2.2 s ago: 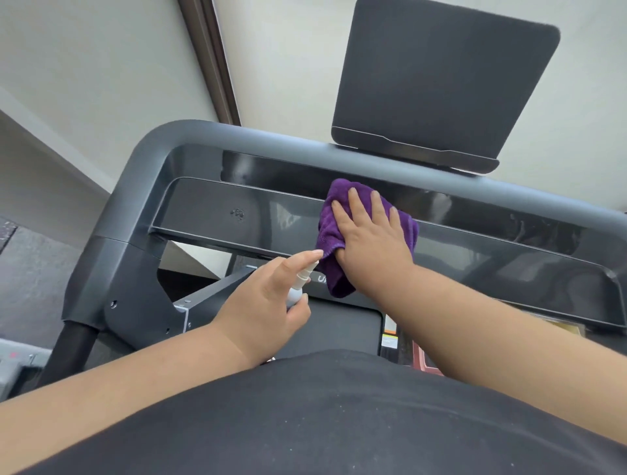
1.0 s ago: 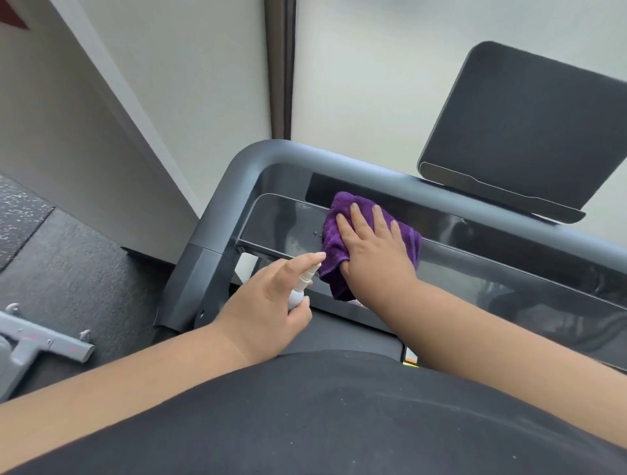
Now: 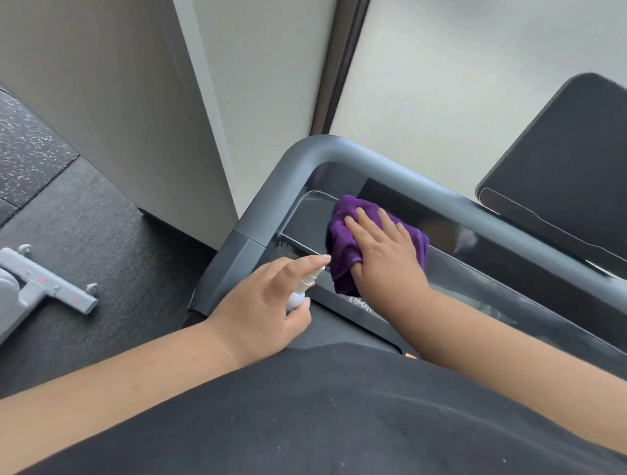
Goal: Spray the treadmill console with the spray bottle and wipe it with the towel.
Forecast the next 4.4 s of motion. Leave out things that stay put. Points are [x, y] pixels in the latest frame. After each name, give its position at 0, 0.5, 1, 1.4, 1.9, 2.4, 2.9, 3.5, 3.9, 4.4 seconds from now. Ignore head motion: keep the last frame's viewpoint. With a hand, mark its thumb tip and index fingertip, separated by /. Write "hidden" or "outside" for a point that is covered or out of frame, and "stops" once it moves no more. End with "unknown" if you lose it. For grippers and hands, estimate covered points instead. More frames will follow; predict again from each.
purple towel: [370, 240] [362, 244] [339, 244] [356, 251] [382, 245] [483, 300] [578, 357] outside outside outside
small white spray bottle: [298, 295] [292, 291] [304, 298] [321, 298] [368, 311] [487, 359] [597, 415] outside stops
left hand: [302, 300]/[323, 253] [303, 296]/[320, 249] [313, 302]/[335, 256] [330, 303]/[357, 256] [371, 318]/[409, 275] [480, 366]/[540, 339] [582, 422]/outside outside outside outside
right hand: [354, 255]/[349, 214] [336, 281]/[337, 228] [317, 278]/[304, 228] [331, 283]/[322, 234] [355, 274]/[354, 225] [452, 318]/[460, 275] [552, 367]/[562, 325] outside outside outside

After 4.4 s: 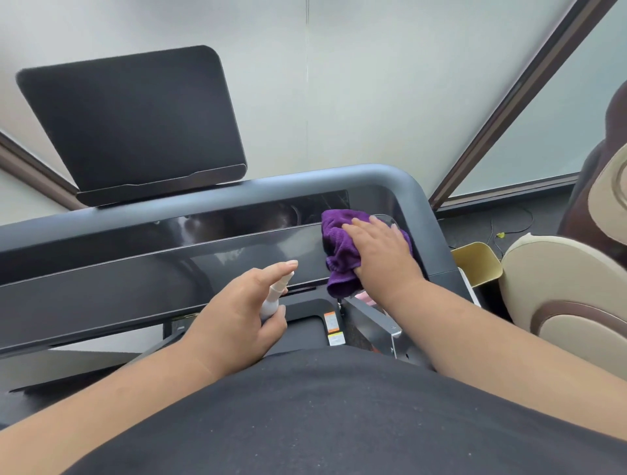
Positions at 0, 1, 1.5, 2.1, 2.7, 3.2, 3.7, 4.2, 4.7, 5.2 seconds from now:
purple towel: [359, 247] [200, 278] [106, 303] outside outside outside outside outside outside outside
small white spray bottle: [270, 304] [71, 381] outside outside outside outside outside outside outside outside
left hand: [280, 308]/[293, 260] [95, 378]/[85, 322] outside outside outside outside outside outside outside outside
right hand: [357, 262]/[345, 223] [151, 343]/[177, 264] [98, 345]/[70, 307] [5, 305]/outside outside outside outside outside outside outside

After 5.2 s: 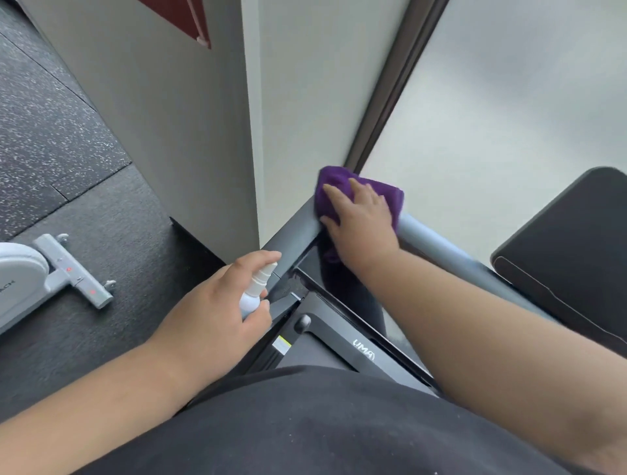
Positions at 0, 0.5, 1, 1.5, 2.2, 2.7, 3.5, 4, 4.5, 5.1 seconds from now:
purple towel: [353, 201] [384, 214] [258, 269] [347, 267] [368, 293] [370, 293] [388, 216] [260, 266] [266, 262] [297, 230]
small white spray bottle: [251, 298] [257, 303] [194, 300] [255, 269] [313, 218] [378, 208] [246, 297] [174, 334] [135, 358] [151, 347]
left hand: [264, 307]/[281, 260] [268, 311]/[283, 260] [213, 303]/[206, 252] [246, 289]/[262, 248] [302, 233]/[316, 202] [365, 220]/[387, 195] [262, 302]/[263, 257] [199, 334]/[181, 291] [164, 355]/[140, 313] [180, 346]/[162, 302]
right hand: [325, 216]/[330, 186] [366, 216]/[374, 187] [245, 321]/[224, 290] [347, 283]/[341, 252] [353, 324]/[351, 291] [354, 321]/[351, 288] [370, 222]/[385, 186] [240, 286]/[233, 267] [242, 278]/[242, 257] [280, 236]/[282, 213]

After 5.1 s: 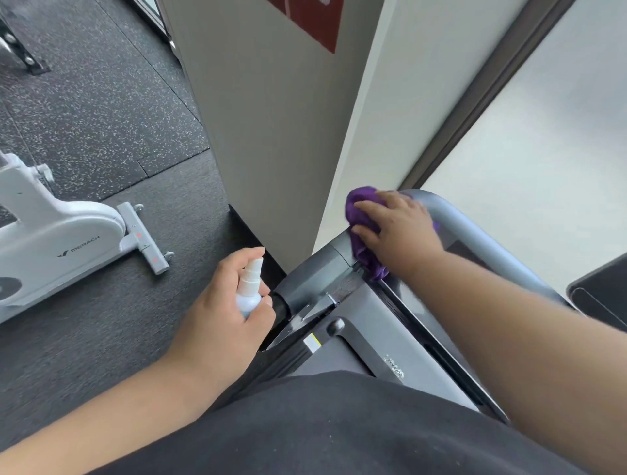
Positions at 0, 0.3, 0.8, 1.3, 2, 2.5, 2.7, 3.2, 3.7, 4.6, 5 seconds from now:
purple towel: [370, 225] [326, 265] [405, 209] [418, 206] [357, 232] [357, 227] [301, 274] [413, 207] [464, 261] [611, 467] outside
small white spray bottle: [249, 296] [286, 282] [310, 268] [302, 274] [298, 285] [242, 275] [251, 281] [291, 281] [369, 282] [609, 365] outside
left hand: [267, 302]/[265, 260] [300, 290]/[308, 245] [323, 279]/[337, 235] [314, 284]/[327, 241] [311, 295]/[320, 251] [261, 283]/[258, 242] [269, 290]/[267, 244] [301, 291]/[315, 249] [374, 294]/[413, 260] [599, 370]/outside [610, 379]/outside
right hand: [354, 228]/[358, 208] [302, 286]/[299, 258] [389, 207]/[397, 193] [410, 196]/[420, 183] [342, 240]/[348, 217] [341, 236]/[346, 219] [284, 300]/[281, 274] [407, 202]/[417, 188] [456, 264]/[476, 236] [603, 471]/[622, 439] outside

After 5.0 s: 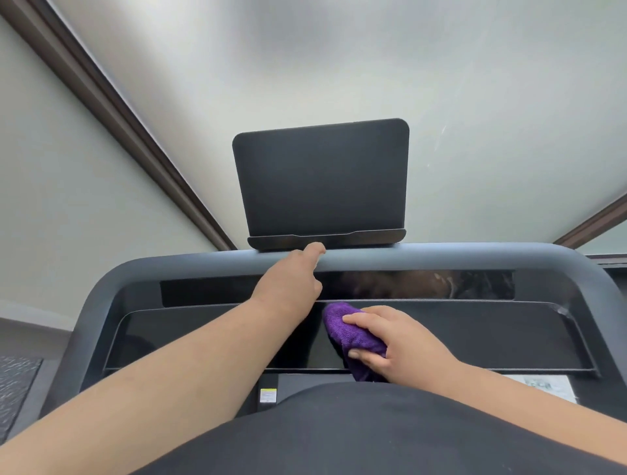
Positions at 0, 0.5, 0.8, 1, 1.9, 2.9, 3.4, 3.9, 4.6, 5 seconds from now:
purple towel: [353, 338] [382, 337] [358, 328] [340, 328] [282, 269] [169, 276] [212, 275] [249, 284] [418, 281] [451, 277]
small white spray bottle: [315, 266] [368, 264] [264, 279] [242, 271] [194, 337] [131, 360] [129, 341] [184, 337] [359, 334] [371, 337]
left hand: [308, 277]/[321, 249] [360, 273]/[378, 245] [264, 288]/[271, 252] [238, 281]/[245, 250] [205, 342]/[203, 301] [149, 361]/[140, 320] [145, 344]/[138, 303] [198, 342]/[198, 303] [365, 341]/[382, 301] [375, 343]/[395, 303]
right hand: [351, 352]/[343, 317] [380, 356]/[365, 319] [361, 348]/[346, 315] [342, 347]/[328, 313] [264, 299]/[266, 264] [162, 306]/[143, 265] [200, 293]/[199, 251] [245, 300]/[238, 261] [411, 299]/[410, 253] [445, 288]/[450, 247]

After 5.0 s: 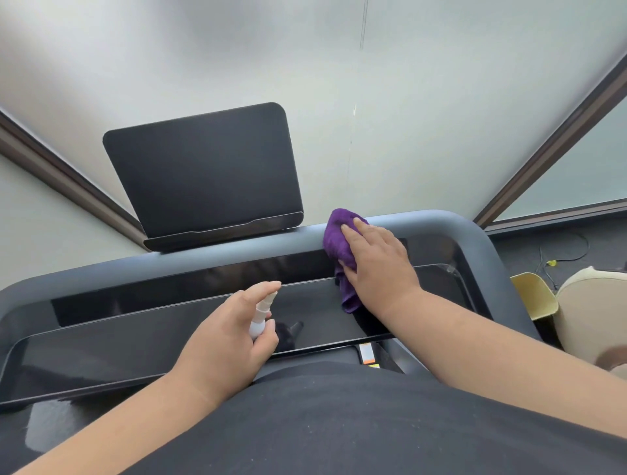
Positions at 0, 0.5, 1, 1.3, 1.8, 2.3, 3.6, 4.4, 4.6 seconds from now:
purple towel: [349, 253] [327, 253] [401, 240] [348, 255] [404, 311] [401, 312] [516, 350] [469, 258] [485, 283]
small white spray bottle: [259, 321] [251, 296] [284, 289] [300, 298] [366, 244] [418, 224] [421, 266] [374, 302] [369, 299]
left hand: [269, 327]/[277, 285] [261, 303]/[269, 261] [291, 299]/[304, 259] [307, 307]/[322, 267] [366, 249]/[381, 217] [418, 227]/[426, 209] [437, 276]/[452, 247] [390, 311]/[396, 271] [384, 308]/[391, 270]
right hand: [345, 264]/[346, 224] [326, 275]/[320, 229] [397, 252]/[406, 213] [349, 275]/[335, 234] [401, 337]/[398, 296] [399, 347]/[395, 308] [509, 355]/[526, 312] [453, 254]/[477, 216] [463, 280]/[492, 242]

